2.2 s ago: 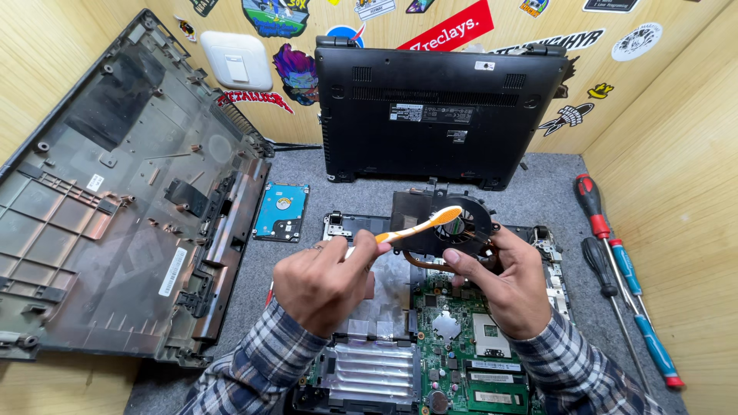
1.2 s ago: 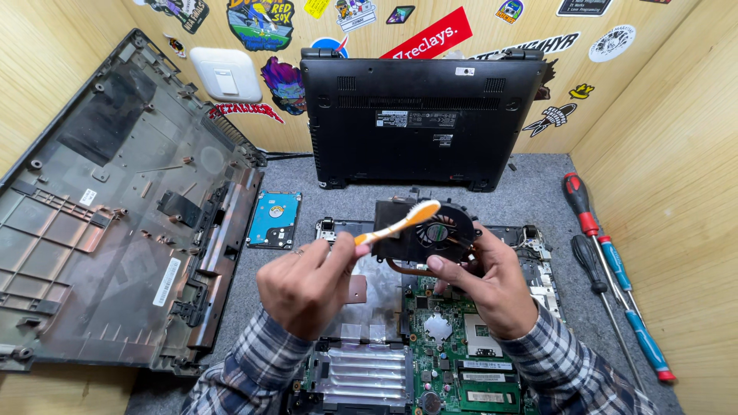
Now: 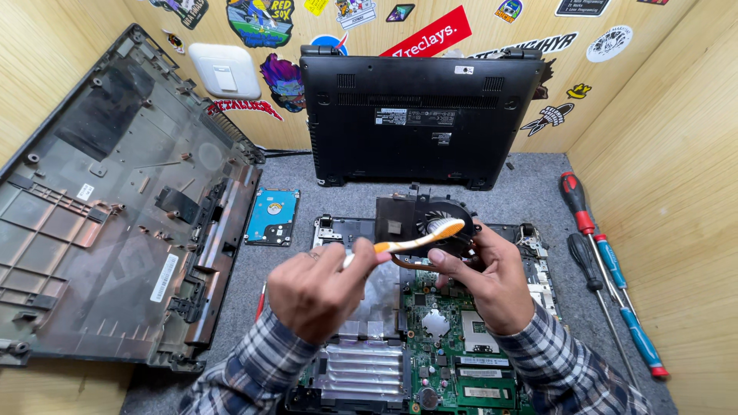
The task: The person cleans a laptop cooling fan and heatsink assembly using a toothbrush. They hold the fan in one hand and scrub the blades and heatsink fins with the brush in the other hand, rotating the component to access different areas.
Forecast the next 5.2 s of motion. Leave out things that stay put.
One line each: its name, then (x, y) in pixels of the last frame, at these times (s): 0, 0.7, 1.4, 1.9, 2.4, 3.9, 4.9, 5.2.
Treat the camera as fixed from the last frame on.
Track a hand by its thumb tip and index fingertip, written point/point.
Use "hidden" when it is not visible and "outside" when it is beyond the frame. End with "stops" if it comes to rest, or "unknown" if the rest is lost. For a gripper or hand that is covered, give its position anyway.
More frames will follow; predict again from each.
orange and white toothbrush: (404, 244) (365, 220) (386, 245) (366, 226) (391, 244) (375, 230) (391, 241) (407, 245)
black laptop fan with copper heatsink: (428, 231) (424, 236) (417, 247) (418, 239) (418, 242) (422, 236) (420, 237) (426, 230)
left hand: (377, 255)/(364, 251) (341, 233)/(328, 231) (371, 256)/(349, 244) (342, 233)/(328, 234) (366, 254)/(352, 250) (353, 236)/(337, 241) (365, 254)/(355, 249) (386, 255)/(368, 257)
right hand: (431, 254)/(434, 231) (430, 258)/(430, 237) (426, 269)/(423, 246) (426, 261)/(424, 238) (424, 262)/(424, 242) (426, 256)/(427, 236) (427, 260)/(428, 239) (430, 255)/(433, 235)

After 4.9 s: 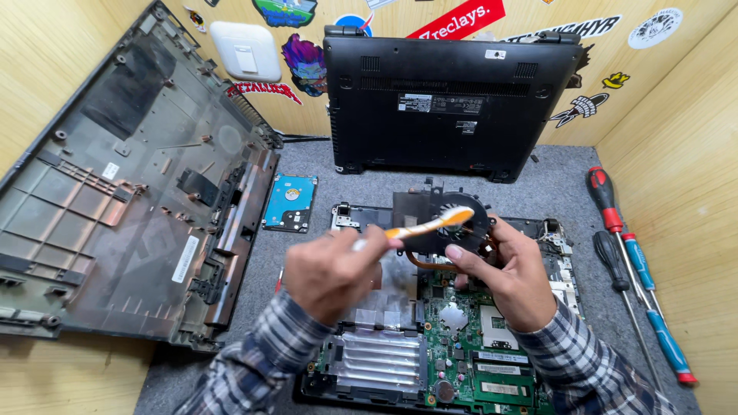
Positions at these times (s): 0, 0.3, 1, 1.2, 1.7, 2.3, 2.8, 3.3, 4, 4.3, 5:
orange and white toothbrush: (413, 231) (429, 235) (402, 220) (418, 226) (408, 221) (420, 226) (396, 218) (412, 222) (422, 233) (421, 234) (399, 219)
left hand: (385, 242)/(375, 237) (407, 245)/(389, 246) (378, 230)/(361, 231) (395, 236)/(379, 237) (388, 232)/(369, 234) (398, 236)/(378, 238) (372, 228)/(353, 230) (389, 234)/(373, 235) (401, 243)/(380, 244) (399, 242)/(379, 245) (376, 227)/(358, 227)
right hand: (448, 251)/(450, 230) (452, 247)/(455, 226) (447, 246)/(450, 227) (454, 248)/(458, 227) (451, 247)/(454, 224) (445, 253)/(447, 228) (454, 245)/(456, 221) (454, 247)/(460, 218) (452, 250)/(455, 232) (448, 252)/(453, 237) (451, 248)/(456, 230)

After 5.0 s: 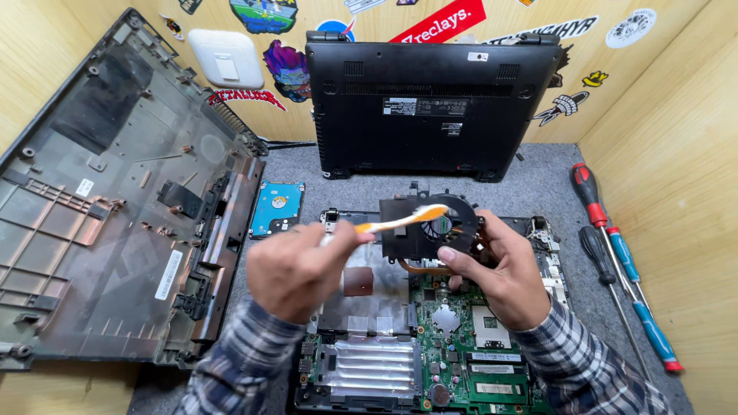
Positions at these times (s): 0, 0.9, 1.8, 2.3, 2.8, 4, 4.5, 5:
orange and white toothbrush: (385, 225) (363, 214) (356, 212) (378, 218) (380, 227) (388, 231) (388, 230) (406, 241)
black laptop fan with copper heatsink: (429, 231) (407, 265) (400, 259) (418, 235) (415, 234) (411, 235) (420, 230) (429, 218)
left hand: (362, 234)/(344, 235) (384, 267)/(375, 252) (379, 258)/(375, 246) (354, 241)/(361, 222) (341, 240)/(355, 236) (340, 249)/(365, 235) (341, 256)/(365, 235) (366, 265)/(381, 245)
right hand: (439, 252)/(443, 234) (417, 284)/(414, 266) (420, 279)/(416, 277) (441, 251)/(432, 252) (438, 251)/(432, 255) (436, 255)/(427, 251) (445, 245)/(437, 249) (451, 241)/(443, 241)

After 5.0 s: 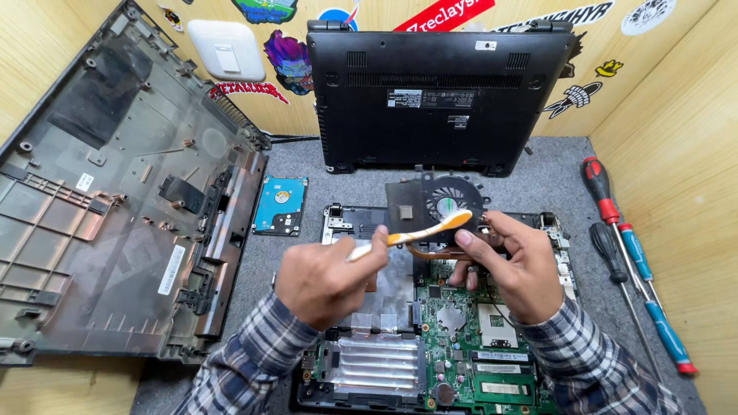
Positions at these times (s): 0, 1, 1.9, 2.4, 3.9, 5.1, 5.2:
orange and white toothbrush: (413, 235) (420, 231) (409, 228) (404, 225) (401, 223) (409, 234) (398, 227)
black laptop fan with copper heatsink: (436, 212) (438, 210) (466, 193) (457, 197) (455, 202) (438, 212) (434, 213)
left hand: (372, 260)/(387, 239) (374, 257)/(396, 234) (367, 256)/(385, 232) (364, 254)/(383, 231) (367, 245)/(369, 221) (375, 251)/(383, 239) (363, 238)/(367, 227)
right hand: (459, 235)/(450, 236) (462, 233)/(446, 228) (491, 215)/(477, 210) (482, 219)/(470, 215) (474, 229)/(470, 235) (459, 232)/(449, 233) (455, 235)/(445, 238)

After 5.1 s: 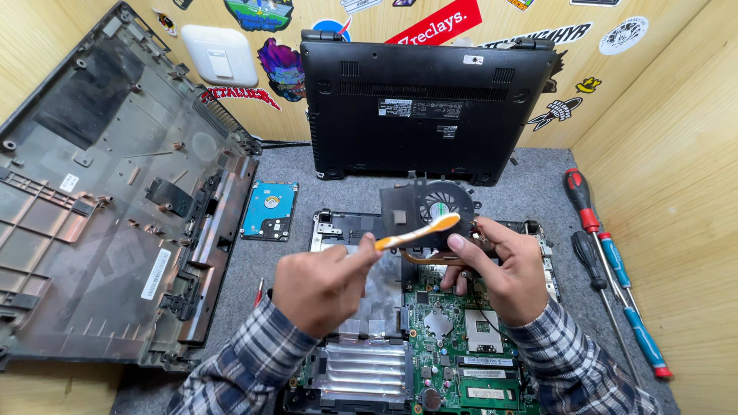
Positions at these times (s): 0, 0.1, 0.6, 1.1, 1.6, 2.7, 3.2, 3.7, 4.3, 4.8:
orange and white toothbrush: (401, 239) (390, 232) (405, 239) (328, 186) (379, 237) (386, 256) (374, 250) (385, 241) (390, 252) (370, 233)
black laptop fan with copper heatsink: (430, 218) (426, 219) (429, 220) (419, 230) (415, 231) (413, 235) (425, 225) (426, 224) (424, 227) (431, 223)
left hand: (367, 255)/(375, 243) (356, 242)/(359, 231) (367, 260)/(373, 245) (300, 217)/(308, 201) (338, 240)/(346, 236) (343, 261)/(353, 257) (333, 255)/(340, 251) (345, 252)/(350, 247) (358, 273)/(345, 271) (328, 245)/(336, 239)
right hand: (450, 238)/(440, 239) (446, 240)/(437, 243) (450, 240)/(439, 245) (443, 250)/(435, 258) (436, 252)/(430, 261) (445, 256)/(436, 262) (452, 246)/(439, 252) (449, 247)/(438, 234) (447, 249)/(441, 245) (451, 247)/(444, 241)

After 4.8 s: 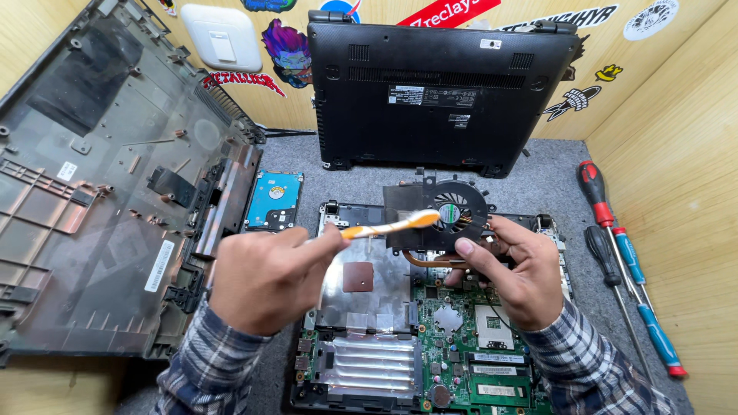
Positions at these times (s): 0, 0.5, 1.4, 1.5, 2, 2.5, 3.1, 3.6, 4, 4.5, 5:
orange and white toothbrush: (375, 229) (399, 244) (377, 225) (402, 249) (360, 204) (344, 198) (355, 217) (304, 231) (329, 247) (369, 263) (377, 249)
black laptop fan with copper heatsink: (438, 219) (436, 222) (426, 234) (426, 230) (426, 230) (434, 222) (392, 288) (389, 266) (397, 272) (415, 277) (436, 256)
left hand: (331, 242)/(340, 236) (354, 257)/(365, 249) (341, 230)/(340, 227) (362, 254)/(360, 249) (322, 220)/(324, 218) (315, 219)/(316, 222) (376, 262)/(357, 265) (355, 246)/(331, 278) (365, 256)/(346, 285) (389, 272)/(368, 284) (379, 264)/(358, 276)
right hand: (459, 244)/(452, 237) (460, 246)/(448, 235) (447, 257)/(438, 246) (452, 252)/(441, 241) (451, 255)/(439, 251) (459, 245)/(451, 251) (420, 288)/(415, 222) (428, 282)/(417, 255) (430, 270)/(430, 258) (444, 257)/(445, 233) (468, 241)/(471, 218)

